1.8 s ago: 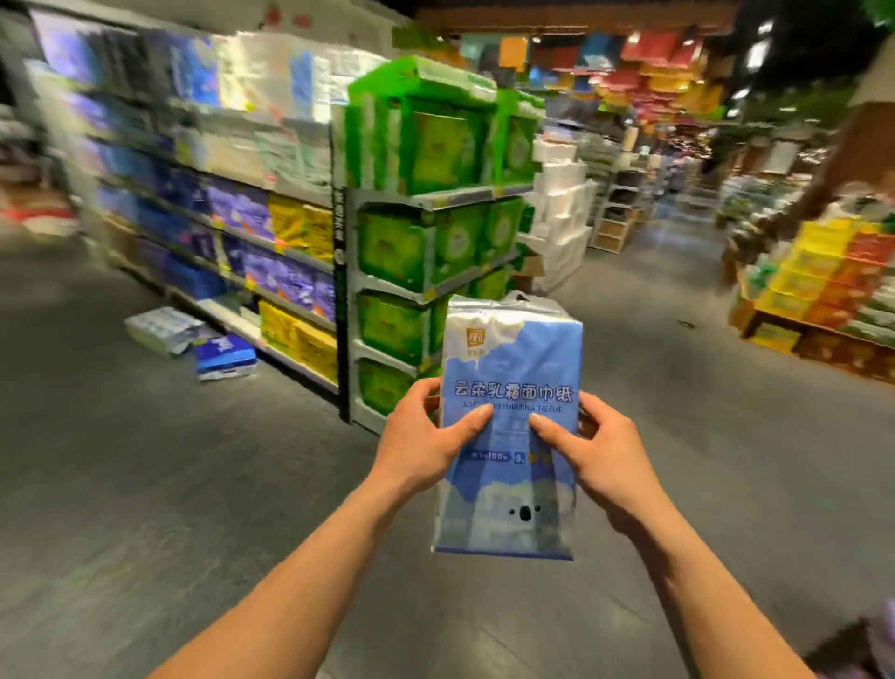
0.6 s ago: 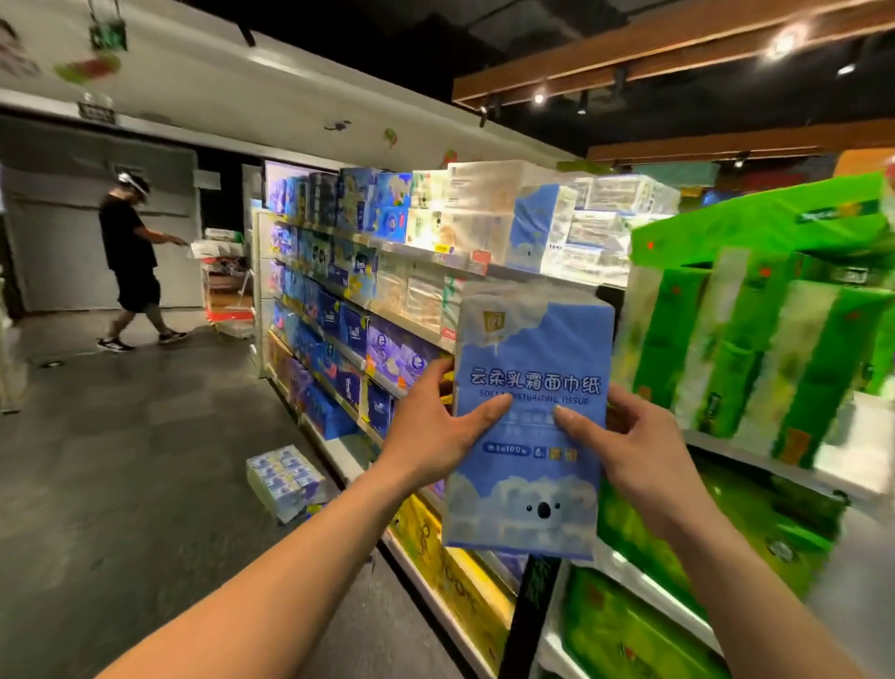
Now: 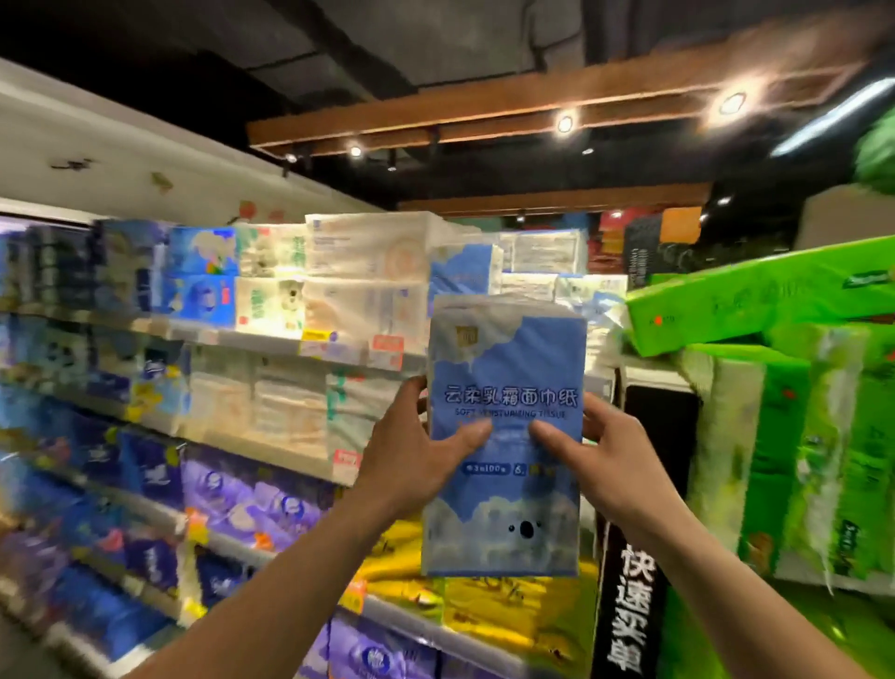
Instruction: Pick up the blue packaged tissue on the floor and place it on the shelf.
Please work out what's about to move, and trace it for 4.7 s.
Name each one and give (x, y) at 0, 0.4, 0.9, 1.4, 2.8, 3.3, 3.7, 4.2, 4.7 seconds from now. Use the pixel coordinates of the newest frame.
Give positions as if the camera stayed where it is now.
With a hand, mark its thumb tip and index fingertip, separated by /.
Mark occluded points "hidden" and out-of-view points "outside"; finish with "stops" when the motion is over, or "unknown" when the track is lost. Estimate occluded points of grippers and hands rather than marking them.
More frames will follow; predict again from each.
blue koala tissue pack: (505, 435) (520, 305) (525, 276) (510, 299) (497, 334) hidden hidden hidden hidden
left hand: (495, 428)/(453, 384) (514, 323)/(500, 289) (524, 289)/(511, 273) (491, 314)/(480, 278) (738, 566)/(766, 523) unknown
right hand: (528, 430)/(531, 405) (521, 317)/(541, 289) (533, 287)/(549, 260) (524, 307)/(541, 294) (764, 554)/(853, 531) unknown

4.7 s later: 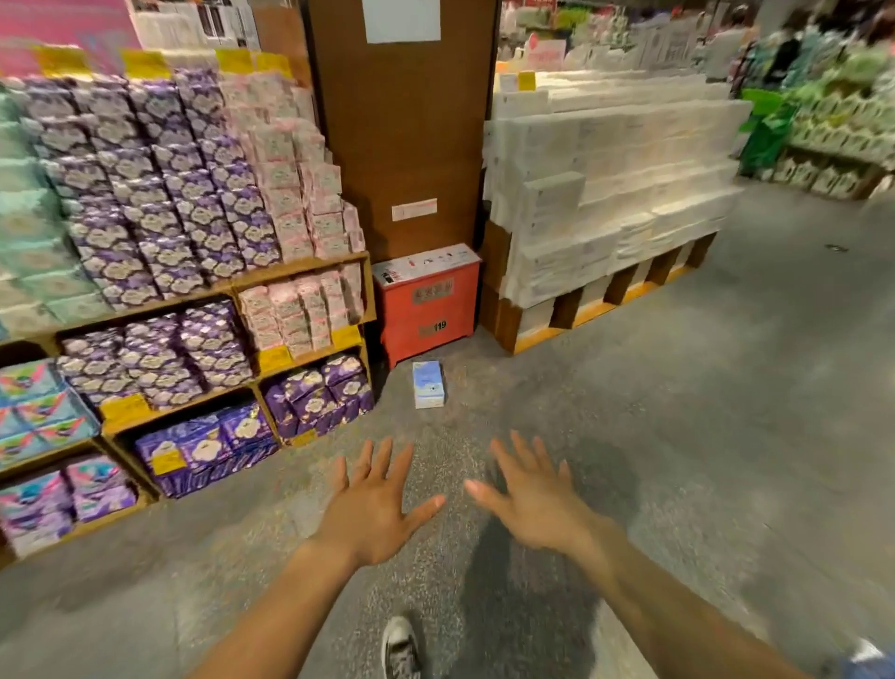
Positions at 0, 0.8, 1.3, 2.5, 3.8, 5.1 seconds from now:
blue koala tissue pack: (428, 384) (428, 384) (428, 384) (424, 372) (370, 180) hidden
left hand: (441, 500)/(410, 435) (440, 282)/(427, 272) (434, 318)/(423, 320) (423, 365)/(417, 369) (367, 175)/(347, 183) unknown
right hand: (469, 482)/(494, 434) (450, 275)/(461, 275) (440, 329)/(444, 326) (429, 365)/(429, 368) (374, 177)/(368, 170) unknown

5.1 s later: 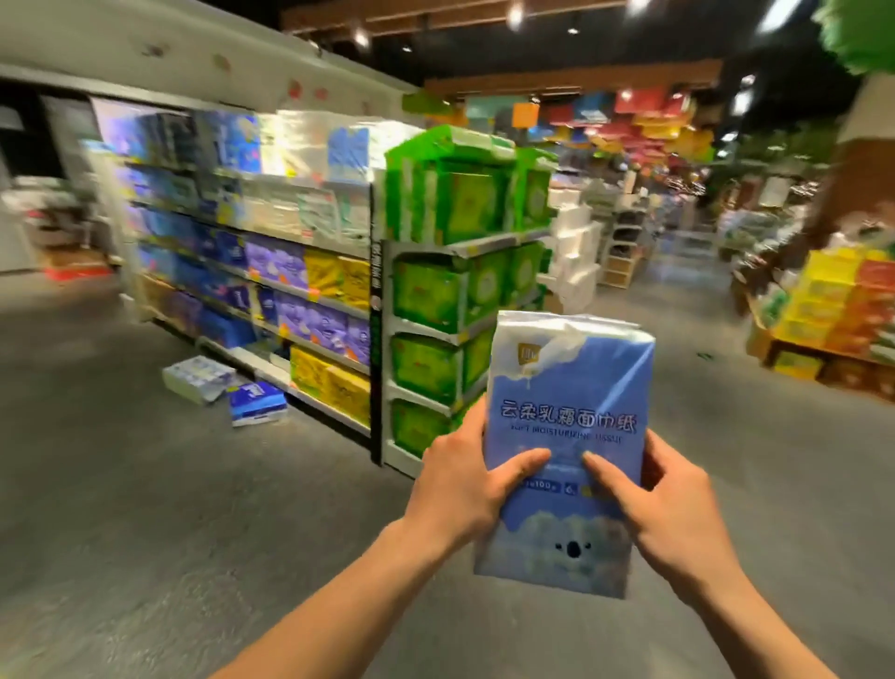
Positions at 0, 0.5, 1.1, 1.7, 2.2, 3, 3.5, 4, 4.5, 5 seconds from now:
blue koala tissue pack: (564, 454) (345, 315) (315, 232) (317, 192) (347, 139) (388, 144) (397, 155) stops
left hand: (548, 450)/(515, 405) (330, 310)/(315, 293) (299, 223)/(293, 212) (303, 186)/(298, 177) (328, 148)/(325, 138) (366, 147)/(364, 143) (377, 156)/(372, 145) (378, 162)/(369, 137) (337, 171)/(339, 155) (277, 199)/(288, 190)
right hand: (583, 463)/(589, 440) (352, 312)/(355, 297) (313, 227)/(320, 220) (312, 193)/(321, 178) (326, 145)/(339, 133) (371, 146)/(378, 143) (378, 157)/(388, 149) (379, 158)/(391, 155) (355, 151)/(377, 153) (286, 191)/(310, 187)

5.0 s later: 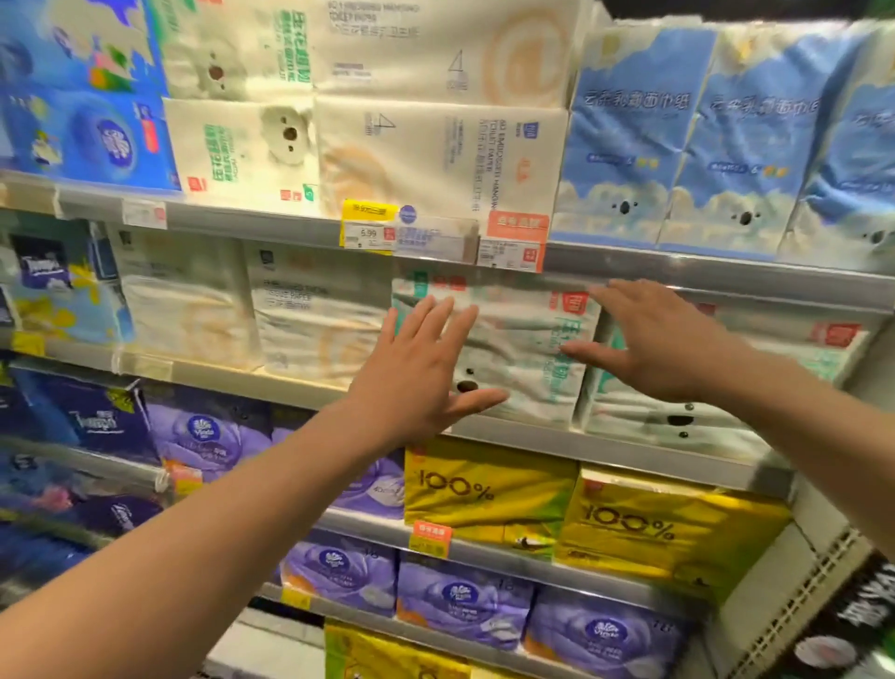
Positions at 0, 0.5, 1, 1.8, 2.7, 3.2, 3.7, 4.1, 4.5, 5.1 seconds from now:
left hand: (504, 390)/(472, 304) (270, 464)/(259, 400) (44, 578)/(55, 514) outside outside/(25, 674) outside outside outside outside outside
right hand: (565, 346)/(585, 288) (307, 439)/(360, 396) (67, 568)/(174, 525) outside/(16, 586) outside outside outside outside outside outside

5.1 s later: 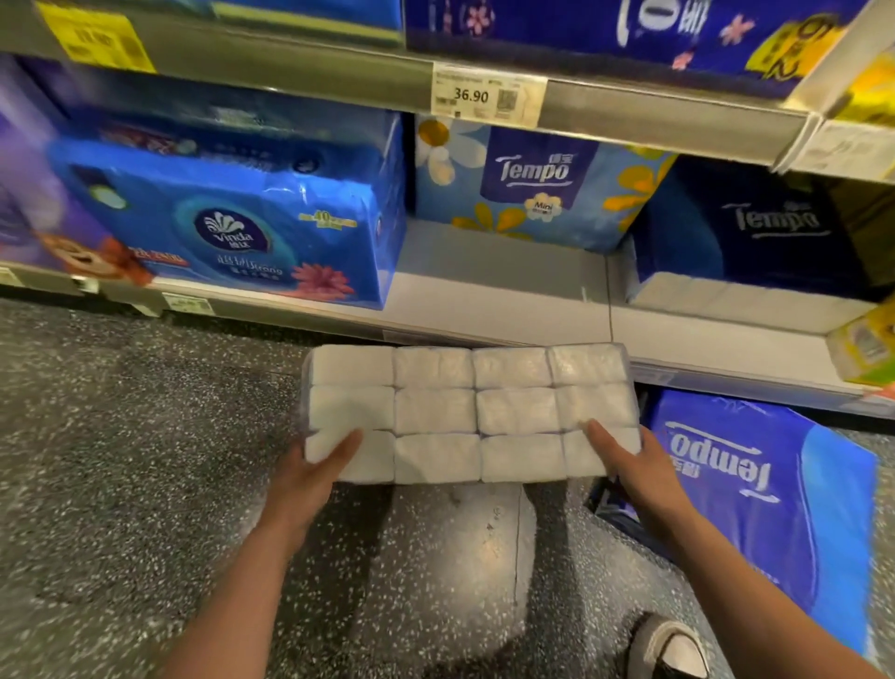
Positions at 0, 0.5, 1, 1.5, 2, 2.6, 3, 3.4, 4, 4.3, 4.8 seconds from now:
light blue floral Tempo Mini tissue multipack: (471, 414) (485, 403) (538, 333) (567, 254) (527, 267) (514, 271) (501, 274) (496, 269) (449, 277) stops
left hand: (370, 432)/(351, 430) (375, 441)/(351, 414) (390, 368)/(356, 342) (430, 249)/(397, 218) (441, 262)/(362, 192) (439, 278)/(374, 223) (459, 352)/(412, 297) (479, 340)/(433, 288) (595, 380)/(562, 307) (699, 426)/(677, 349) (830, 467)/(772, 396)
right hand: (587, 426)/(590, 427) (595, 420)/(597, 424) (742, 351)/(737, 362) (762, 303)/(732, 299) (700, 265)/(694, 254) (669, 251)/(670, 255) (617, 278)/(645, 266) (617, 252)/(646, 253) (639, 317)/(678, 266) (768, 409)/(832, 349) outside

